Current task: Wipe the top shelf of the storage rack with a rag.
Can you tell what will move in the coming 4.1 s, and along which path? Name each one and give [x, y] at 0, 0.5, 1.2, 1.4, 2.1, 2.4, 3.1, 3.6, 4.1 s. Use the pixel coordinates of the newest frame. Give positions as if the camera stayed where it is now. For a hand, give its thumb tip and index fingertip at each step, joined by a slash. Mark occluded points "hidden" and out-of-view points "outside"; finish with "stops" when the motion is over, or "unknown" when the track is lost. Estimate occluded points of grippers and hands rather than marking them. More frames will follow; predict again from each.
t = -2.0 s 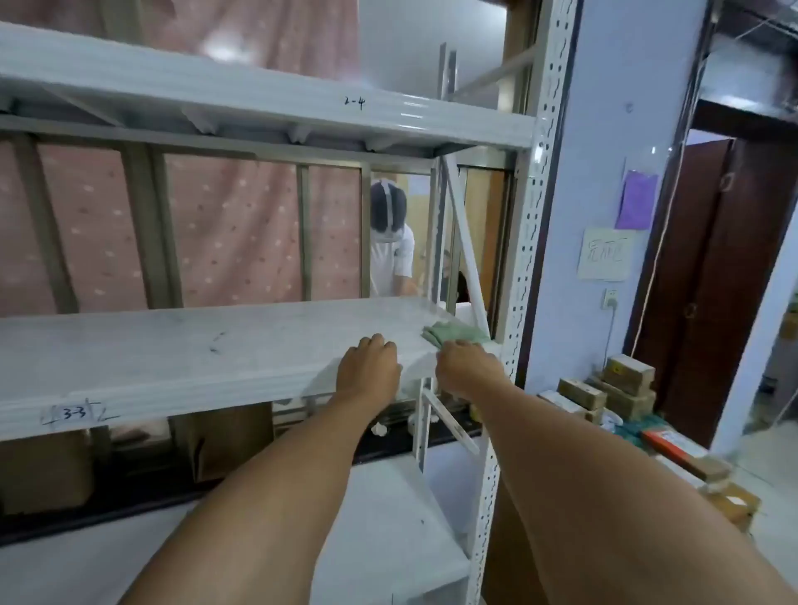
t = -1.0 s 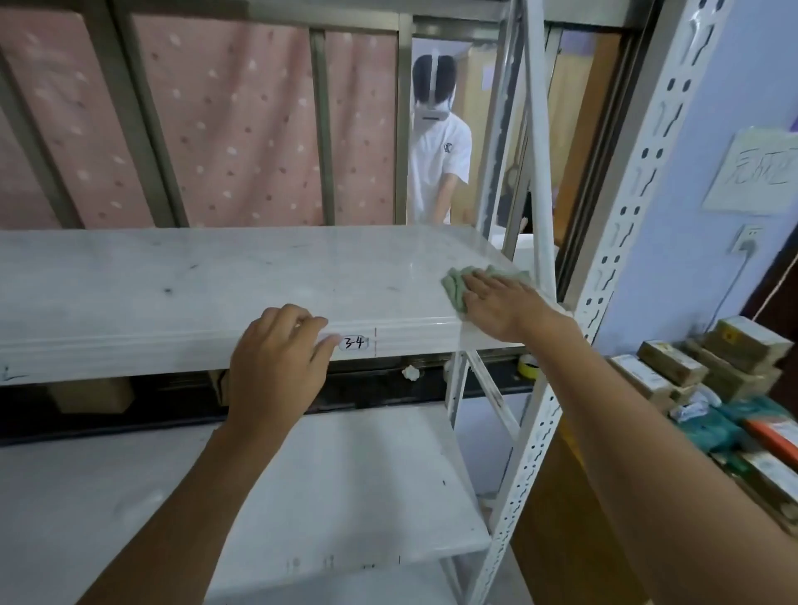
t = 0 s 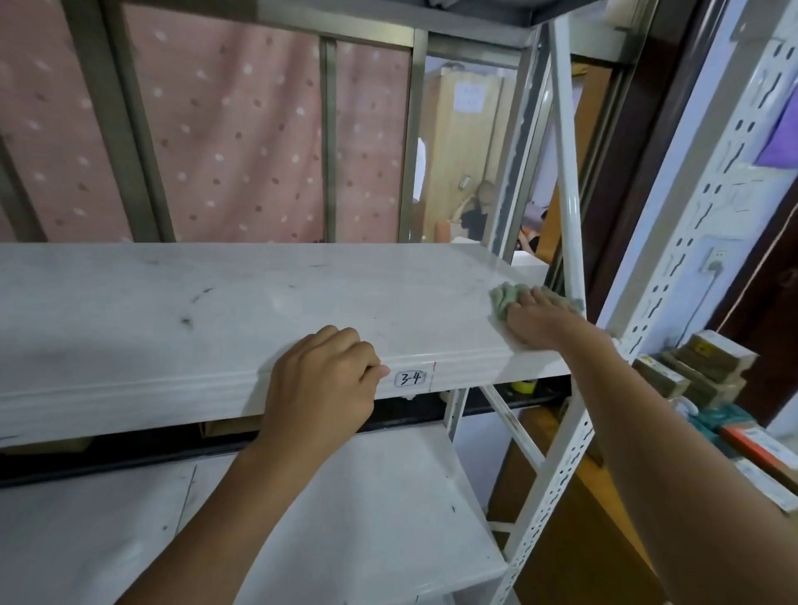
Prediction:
green rag: [514, 299] [408, 307] [491, 277] [471, 267] [391, 306] [438, 272] [347, 255] [394, 269] [444, 283]
right hand: [508, 306]/[520, 294] [413, 317]/[394, 292] [494, 278]/[502, 265] [474, 264]/[482, 255] [407, 311]/[385, 291] [442, 271]/[437, 261] [349, 247]/[342, 245] unknown

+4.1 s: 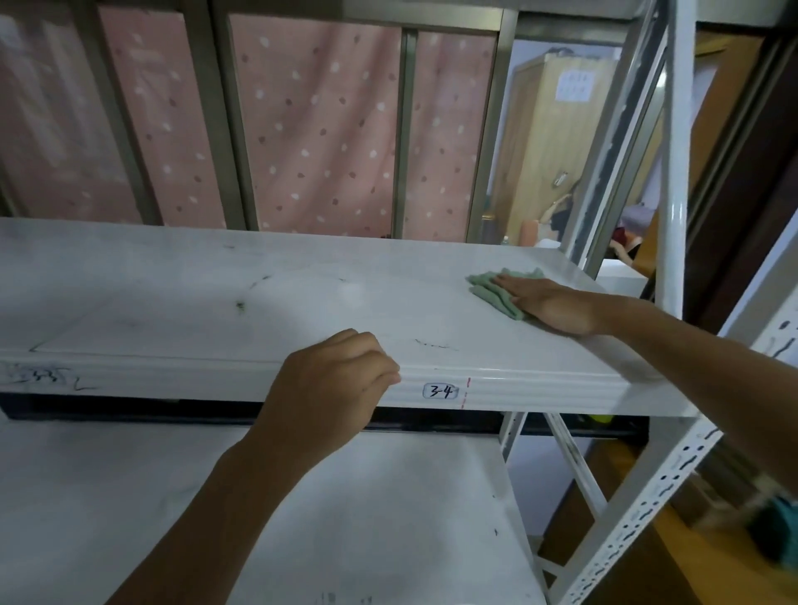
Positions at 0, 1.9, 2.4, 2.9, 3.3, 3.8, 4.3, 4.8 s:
green rag: [501, 291] [354, 254] [314, 275] [260, 305] [284, 250] [184, 252] [126, 330] [160, 337]
left hand: [389, 364]/[384, 373] [305, 360]/[287, 360] unknown
right hand: [505, 299]/[491, 279] [355, 250]/[351, 244] unknown

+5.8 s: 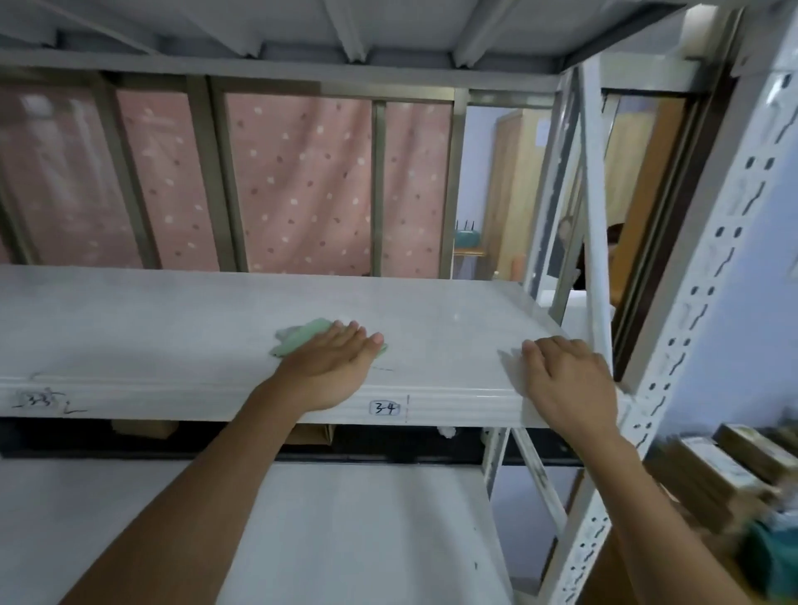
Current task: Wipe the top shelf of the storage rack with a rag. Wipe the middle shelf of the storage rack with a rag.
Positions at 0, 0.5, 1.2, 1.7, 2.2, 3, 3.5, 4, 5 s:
green rag: [309, 337] [429, 366] [460, 396] [471, 456] [235, 464] [50, 408] [74, 331] [67, 328] outside
left hand: [376, 336]/[363, 325] [474, 399]/[475, 363] [441, 414]/[460, 393] [435, 435]/[453, 434] [201, 471]/[201, 449] [43, 394]/[35, 370] outside outside outside
right hand: [536, 346]/[535, 368] [539, 340]/[534, 371] [531, 347]/[526, 367] [454, 432]/[446, 401] [252, 456]/[247, 445] [45, 388]/[57, 378] [77, 318]/[100, 334] [46, 316]/[97, 329] outside

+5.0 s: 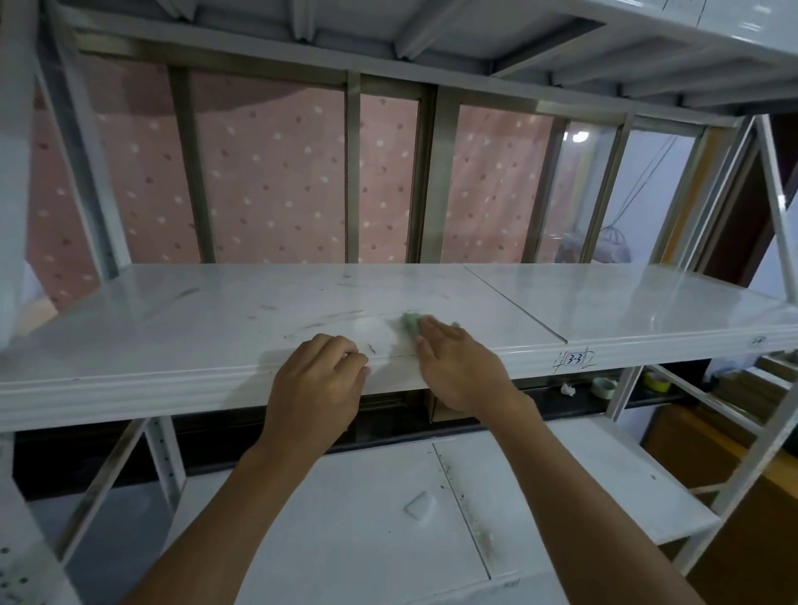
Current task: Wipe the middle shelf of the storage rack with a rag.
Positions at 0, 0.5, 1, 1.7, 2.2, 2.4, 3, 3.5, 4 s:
green rag: [413, 324] [489, 295] [365, 301] [470, 296] [450, 266] [414, 258] [347, 288] [368, 308] [376, 273]
right hand: [418, 338]/[417, 319] [490, 306]/[489, 301] [381, 300]/[370, 293] [479, 299]/[478, 289] [443, 269]/[450, 271] [410, 263]/[415, 261] [363, 286]/[347, 280] [381, 302]/[360, 300] [383, 273]/[374, 270]

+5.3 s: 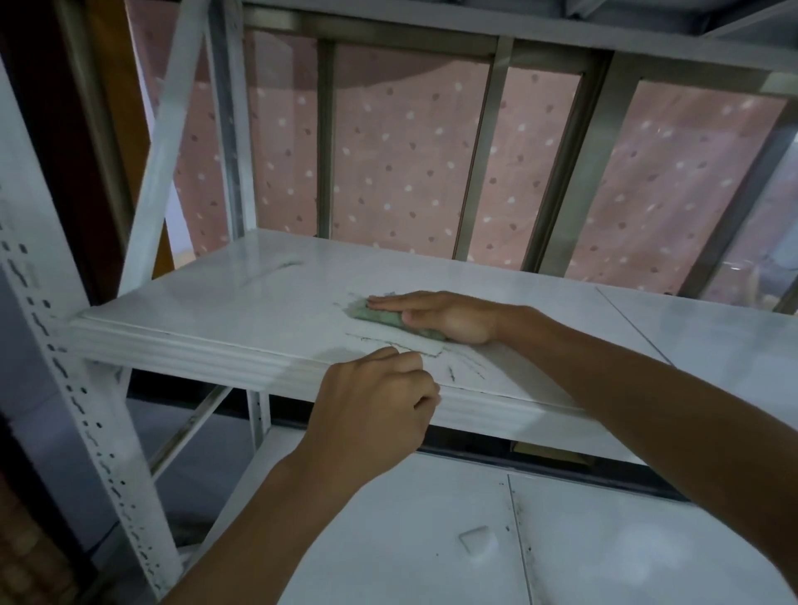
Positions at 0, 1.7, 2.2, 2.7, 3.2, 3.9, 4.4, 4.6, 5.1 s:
green rag: [387, 317] [328, 281] [314, 239] [200, 270] [221, 308] [238, 304] [294, 306] [359, 315] [463, 362]
left hand: [427, 387]/[417, 408] [309, 358]/[259, 353] [310, 356]/[261, 354] [303, 353]/[262, 361] [285, 333]/[270, 329] [251, 275]/[220, 297] [306, 260]/[308, 296] [376, 265]/[371, 300] [502, 298]/[505, 341]
right hand: [400, 318]/[375, 305] [334, 272]/[329, 280] [313, 237]/[325, 235] [210, 260]/[220, 271] [207, 271]/[201, 287] [469, 260]/[443, 282] [567, 321]/[557, 333] [592, 334]/[586, 348] [630, 310]/[590, 331]

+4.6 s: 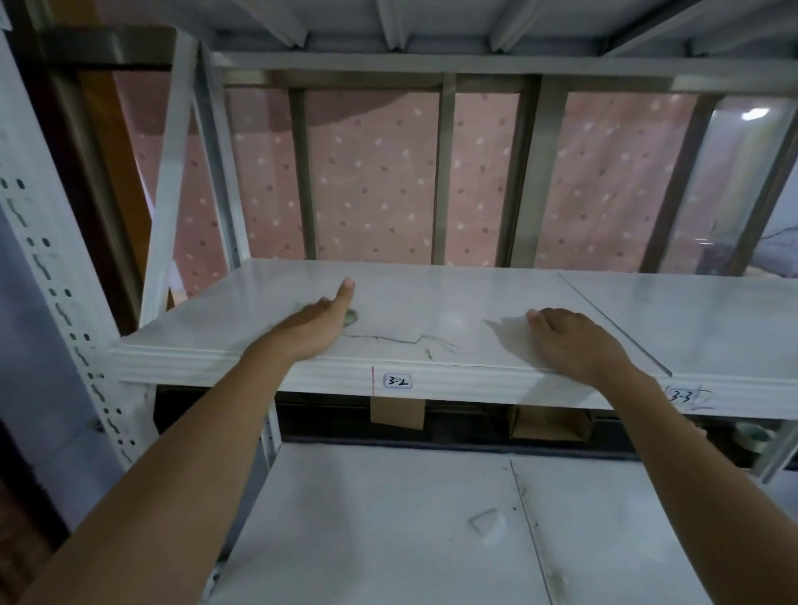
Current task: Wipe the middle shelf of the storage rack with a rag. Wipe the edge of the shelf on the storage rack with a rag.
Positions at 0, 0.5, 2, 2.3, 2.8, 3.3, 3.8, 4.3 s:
green rag: [347, 317] [437, 344] [492, 415] [414, 414] [294, 393] [515, 427] outside outside
left hand: [355, 272]/[357, 305] [459, 286]/[471, 324] [481, 409]/[490, 401] [396, 412]/[411, 395] [294, 422]/[286, 378] [500, 430]/[519, 425] outside outside
right hand: [541, 308]/[541, 322] [564, 283]/[542, 307] [556, 291]/[546, 320] [433, 360]/[424, 337] [320, 388]/[328, 381] [527, 455]/[523, 411] outside outside

